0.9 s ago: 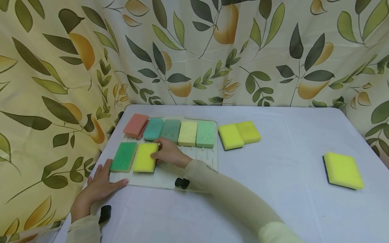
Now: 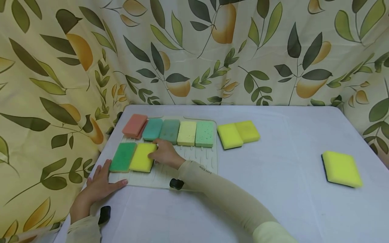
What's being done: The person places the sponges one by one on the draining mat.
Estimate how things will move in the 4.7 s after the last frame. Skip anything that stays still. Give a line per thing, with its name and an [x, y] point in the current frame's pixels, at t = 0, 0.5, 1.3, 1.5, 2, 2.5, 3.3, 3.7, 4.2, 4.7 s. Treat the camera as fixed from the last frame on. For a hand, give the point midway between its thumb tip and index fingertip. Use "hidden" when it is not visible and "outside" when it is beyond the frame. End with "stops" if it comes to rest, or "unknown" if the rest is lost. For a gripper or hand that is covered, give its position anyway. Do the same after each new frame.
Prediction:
right hand: [157, 149] [159, 148] [187, 143] [197, 141] [230, 141] [275, 146] [349, 152] [360, 161] unknown

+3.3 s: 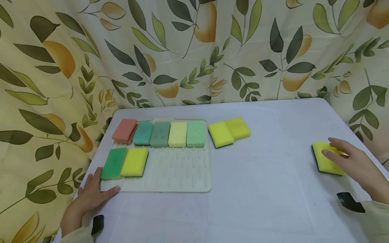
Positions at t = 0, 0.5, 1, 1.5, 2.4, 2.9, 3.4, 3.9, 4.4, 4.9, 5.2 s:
yellow sponge with dark scouring pad: [328, 159] [331, 158] hidden hidden [257, 157] [246, 157] [237, 157] [224, 156] [207, 156] [189, 156] [174, 159]
right hand: [334, 142] [345, 150] unknown

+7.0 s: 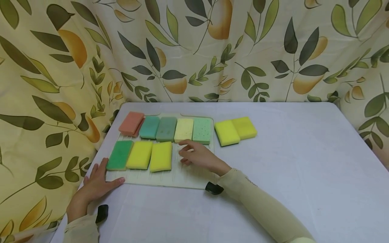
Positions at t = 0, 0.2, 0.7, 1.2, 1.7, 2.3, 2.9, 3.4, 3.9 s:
yellow sponge with dark scouring pad: [227, 133] [227, 133] [227, 133] [225, 134] [227, 134] [227, 138] [214, 143] [197, 150] [184, 155]
right hand: [185, 148] [196, 145] [226, 124] [230, 127] [230, 129] [233, 126] [223, 130] [208, 136] [197, 142]

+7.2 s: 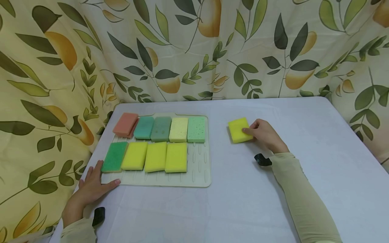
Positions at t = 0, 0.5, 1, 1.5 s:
darker yellow sponge: [240, 130] [229, 133] [212, 145] [201, 154]
right hand: [253, 131] [240, 128] [224, 139] [215, 147]

